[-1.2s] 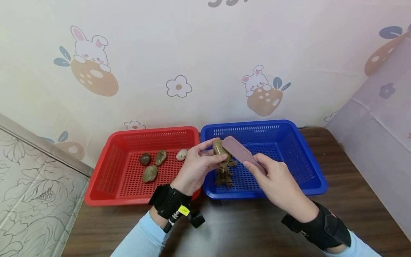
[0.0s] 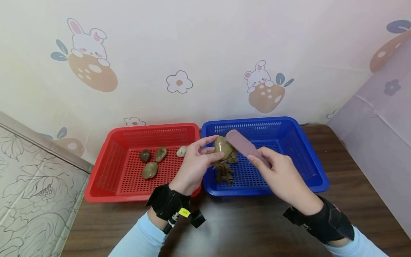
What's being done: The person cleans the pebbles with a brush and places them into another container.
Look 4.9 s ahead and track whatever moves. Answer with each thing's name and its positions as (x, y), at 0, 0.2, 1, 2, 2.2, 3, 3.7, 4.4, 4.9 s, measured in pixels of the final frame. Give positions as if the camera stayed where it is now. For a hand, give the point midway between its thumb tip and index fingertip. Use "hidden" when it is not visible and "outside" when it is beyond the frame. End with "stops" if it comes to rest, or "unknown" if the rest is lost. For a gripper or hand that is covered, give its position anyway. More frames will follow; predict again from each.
olive-green oval pebble: (223, 147) (222, 146) (219, 144) (219, 145) (221, 148) (216, 140) (216, 140) (220, 149) (222, 151)
left hand: (227, 144) (225, 143) (222, 141) (225, 142) (228, 144) (222, 136) (224, 139) (227, 145) (231, 149)

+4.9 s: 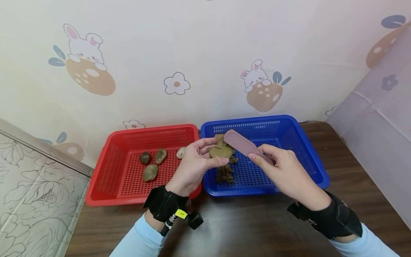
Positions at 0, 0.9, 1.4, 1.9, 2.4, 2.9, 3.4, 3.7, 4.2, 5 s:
olive-green oval pebble: (221, 151) (227, 154) (225, 154) (225, 153) (223, 151) (218, 148) (219, 147) (218, 146) (218, 147) (214, 145)
pink scrub brush with white bristles: (247, 148) (247, 150) (243, 152) (241, 148) (246, 142) (241, 148) (242, 146) (244, 147) (245, 147) (239, 147)
left hand: (229, 149) (233, 149) (231, 148) (228, 147) (226, 147) (223, 143) (223, 145) (223, 145) (224, 146) (221, 141)

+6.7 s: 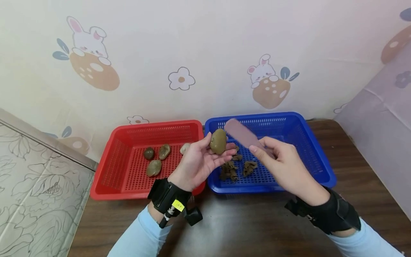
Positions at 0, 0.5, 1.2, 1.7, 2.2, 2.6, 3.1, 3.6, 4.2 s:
olive-green oval pebble: (218, 141) (221, 146) (189, 128) (184, 150) (183, 166) (182, 166) (181, 164) (177, 165) (177, 165)
pink scrub brush with white bristles: (247, 138) (248, 139) (261, 132) (268, 127) (270, 130) (269, 131) (272, 132) (273, 130) (267, 146)
left hand: (223, 133) (224, 135) (200, 122) (192, 148) (187, 163) (188, 163) (187, 162) (189, 139) (186, 133)
right hand: (259, 152) (258, 151) (270, 142) (278, 135) (280, 139) (280, 140) (281, 139) (280, 132) (272, 146)

